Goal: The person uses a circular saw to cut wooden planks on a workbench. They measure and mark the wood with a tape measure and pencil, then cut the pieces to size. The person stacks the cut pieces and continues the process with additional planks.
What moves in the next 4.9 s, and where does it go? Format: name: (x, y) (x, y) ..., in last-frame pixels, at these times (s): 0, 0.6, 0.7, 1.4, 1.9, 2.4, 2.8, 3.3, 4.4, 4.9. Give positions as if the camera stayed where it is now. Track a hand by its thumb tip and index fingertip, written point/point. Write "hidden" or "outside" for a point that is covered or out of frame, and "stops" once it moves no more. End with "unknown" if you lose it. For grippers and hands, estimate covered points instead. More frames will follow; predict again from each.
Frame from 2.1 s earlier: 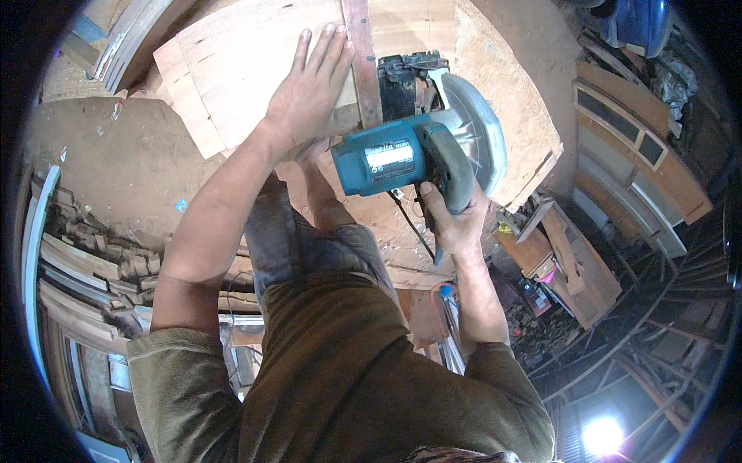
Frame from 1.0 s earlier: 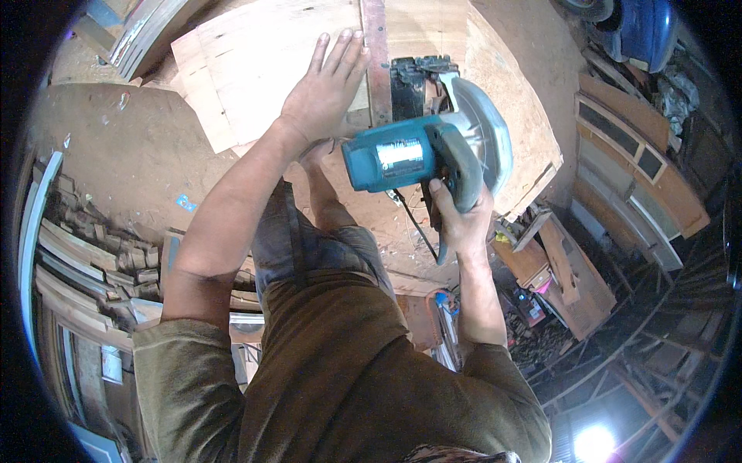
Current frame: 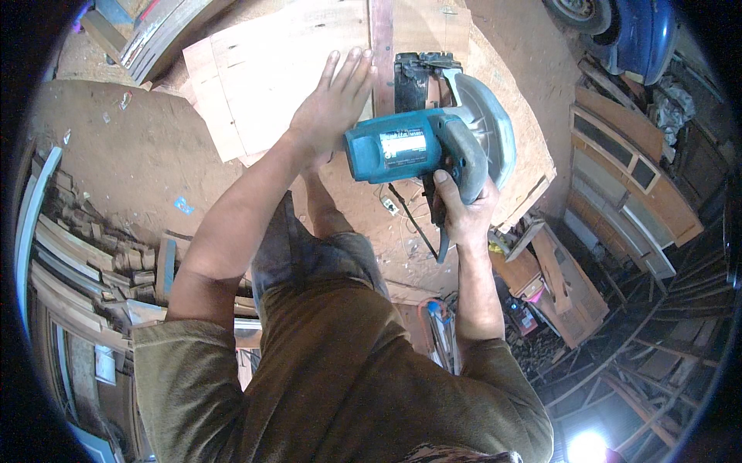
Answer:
teal circular saw: (436, 135) (441, 106) (442, 100) (439, 100) (439, 74) (440, 58) (440, 43) (439, 33) outside outside
wooden T-square saw guide: (384, 76) (383, 65) (383, 65) (381, 62) (381, 60) (381, 51) (382, 44) (379, 44) (379, 29) (379, 32)
wide grooved wooden panel: (319, 76) (322, 80) (321, 80) (325, 82) (326, 84) (327, 82) (328, 84) (323, 88) (326, 89) (324, 95)
left hand: (353, 114)/(371, 67) (361, 127)/(370, 72) (365, 128)/(371, 73) (363, 117)/(374, 71) (365, 121)/(376, 76) (367, 131)/(383, 76) (370, 123)/(381, 78) (371, 132)/(380, 83) (367, 140)/(367, 99) (368, 150)/(364, 103)
right hand: (439, 174)/(447, 157) (442, 159)/(447, 143) (441, 155)/(448, 139) (441, 162)/(449, 140) (445, 138)/(454, 116) (448, 124)/(455, 104) (448, 114)/(459, 89) (447, 111)/(457, 83) (446, 76)/(460, 49) (447, 69)/(456, 50)

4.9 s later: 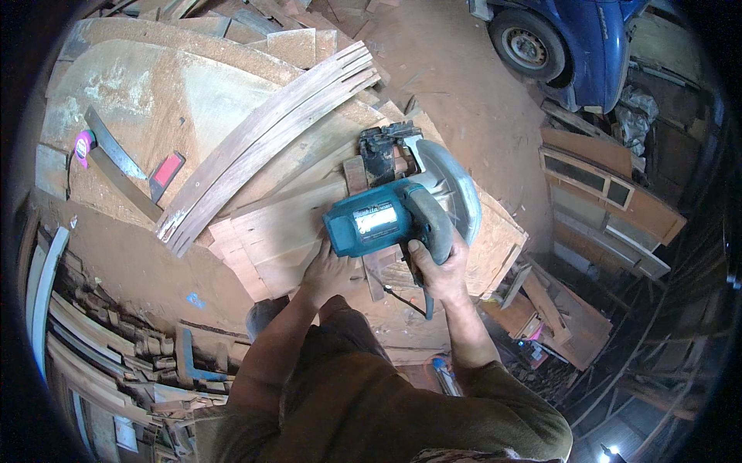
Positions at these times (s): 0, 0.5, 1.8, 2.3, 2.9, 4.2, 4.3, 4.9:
teal circular saw: (408, 199) (407, 191) (488, 262) (489, 273) stops
wooden T-square saw guide: (358, 186) (370, 255) (406, 277) (406, 277) (387, 258) (499, 334) (505, 335) (508, 327)
wide grooved wooden panel: (319, 226) (318, 227) (289, 185) (289, 185) (290, 181) (334, 187) (333, 190) (324, 231)
small wooden offcut: hidden hidden (382, 144) (399, 99) (370, 87) (370, 87) hidden hidden
left hand: (362, 277)/(353, 241) (359, 281)/(350, 249) (413, 221)/(414, 204) (461, 192)/(467, 181) (317, 274)/(306, 247) (336, 276)/(350, 234) (336, 276)/(349, 235) (371, 294)/(366, 269)
right hand: (411, 245)/(418, 220) (413, 235)/(419, 213) (447, 266)/(448, 260) (431, 270)/(435, 262) (349, 265)/(357, 247) (454, 296)/(443, 295) (459, 293)/(445, 293) (458, 301)/(444, 303)

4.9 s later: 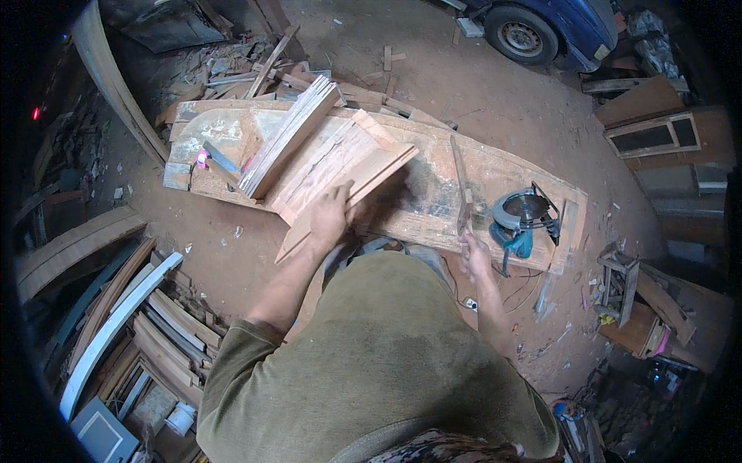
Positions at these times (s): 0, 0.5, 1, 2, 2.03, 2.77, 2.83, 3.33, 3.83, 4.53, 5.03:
teal circular saw: (523, 220) (523, 220) (523, 220) (524, 218) (525, 218) (498, 200) (484, 198) (405, 195) (392, 196) stops
wooden T-square saw guide: (463, 191) (441, 184) (367, 181) (360, 165) (360, 166) (363, 169) (361, 168) (343, 165) stops
wide grooved wooden panel: (350, 197) (352, 175) (351, 180) (355, 183) (354, 184) (354, 183) (354, 182) (356, 185) stops
left hand: (357, 205)/(347, 183) (349, 156)/(340, 140) (370, 222)/(361, 185) (376, 214)/(363, 176) (376, 214)/(363, 176) (375, 214)/(363, 174) (375, 213)/(363, 173) (376, 211)/(368, 172) (378, 211)/(368, 174) (378, 214)/(369, 176) (375, 217)/(369, 177)
right hand: (468, 230)/(460, 241) (456, 236)/(457, 238) (391, 236)/(402, 224) (499, 249)/(508, 235) (500, 249)/(509, 233) (506, 216)/(511, 215) (496, 214)/(500, 212) (422, 223)/(427, 213) (409, 220)/(414, 216) stops

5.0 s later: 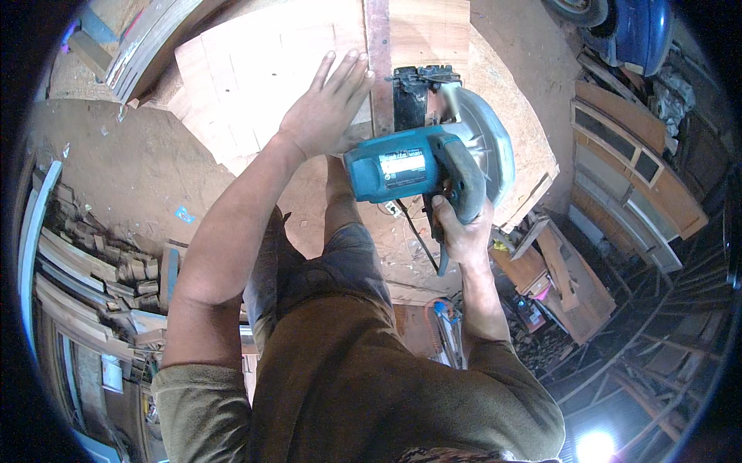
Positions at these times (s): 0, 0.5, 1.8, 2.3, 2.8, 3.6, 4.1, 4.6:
teal circular saw: (434, 148) (432, 153) (439, 135) (436, 126) (444, 111) (446, 82) (441, 65) (446, 80)
wooden T-square saw guide: (380, 79) (379, 78) (361, 31) (345, 41) (332, 33) (338, 11) outside (342, 11)
wide grooved wooden panel: (322, 72) (322, 68) (343, 47) (340, 46) (328, 53) (336, 51) stops
left hand: (355, 141)/(368, 74) (354, 134)/(367, 69) (360, 85)/(351, 42) (344, 84)/(335, 22) (321, 62)/(325, 25) (331, 63)/(333, 27) (337, 63)/(336, 25) (339, 69)/(340, 31)
right hand: (438, 201)/(443, 176) (436, 205)/(442, 179) (416, 178)/(427, 158) (396, 183)/(413, 150) (398, 162)/(415, 123) (394, 112)/(413, 87) (387, 89)/(406, 60) (394, 113)/(414, 80)

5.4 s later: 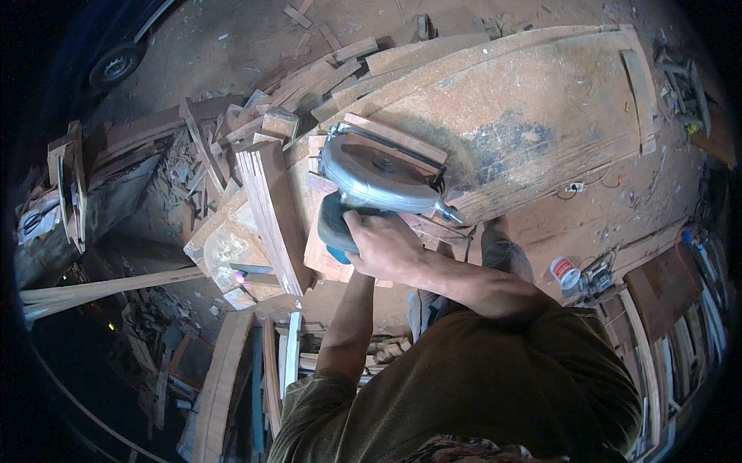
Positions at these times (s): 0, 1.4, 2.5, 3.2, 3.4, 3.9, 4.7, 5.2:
teal circular saw: (373, 188) (343, 170) (333, 171) (298, 220) (398, 321) (608, 136) (591, 141) (591, 141)
wooden T-square saw guide: (325, 185) (410, 219) (412, 221) (409, 235) (391, 193) (374, 200) (385, 208) (494, 131)
wide grooved wooden panel: (359, 203) (361, 204) (362, 204) (347, 234) (357, 214) (355, 222) (355, 207) (368, 189)
small wooden offcut: hidden hidden (377, 140) (377, 140) (377, 140) (370, 134) (273, 131) hidden
left hand: (372, 209)/(347, 193) (380, 220)/(352, 201) (386, 218)/(355, 199) (388, 213)/(364, 195) (379, 198)/(346, 186) (432, 160)/(432, 142) (393, 253)/(370, 250) (358, 258)/(352, 267)
right hand: (349, 254)/(352, 218) (321, 240)/(325, 207) (318, 237)/(320, 200) (325, 228)/(325, 193) (469, 198)/(467, 161) (569, 150)/(564, 138) (434, 222)/(436, 211) (488, 150)/(492, 128)

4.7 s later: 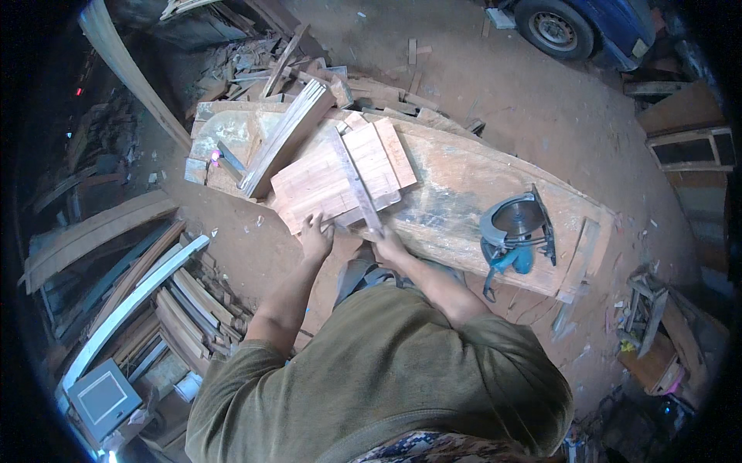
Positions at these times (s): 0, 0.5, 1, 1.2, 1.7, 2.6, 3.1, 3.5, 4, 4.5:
wooden T-square saw guide: (357, 185) (456, 186) (439, 163) stops
wide grooved wooden panel: (336, 177) (350, 180) (337, 196) (324, 192) (332, 190) (275, 201) (268, 211) (266, 216) (263, 216) (268, 195)
left hand: (331, 226)/(320, 212) (303, 216)/(291, 222) (276, 227)/(285, 229) (254, 225)/(262, 226) (254, 216)/(269, 221) (193, 226)/(207, 222) (198, 233)/(211, 235) (205, 232)/(207, 243) (202, 236)/(208, 245) (191, 240)/(202, 216)
right hand: (374, 229)/(380, 227) (445, 207)/(457, 197) (405, 156)/(411, 159) (404, 141)/(406, 150) (416, 136)/(409, 149) (330, 199)/(340, 164) (325, 199)/(336, 171) (325, 200)/(332, 176) (322, 205)/(328, 178) (356, 149)/(356, 128)

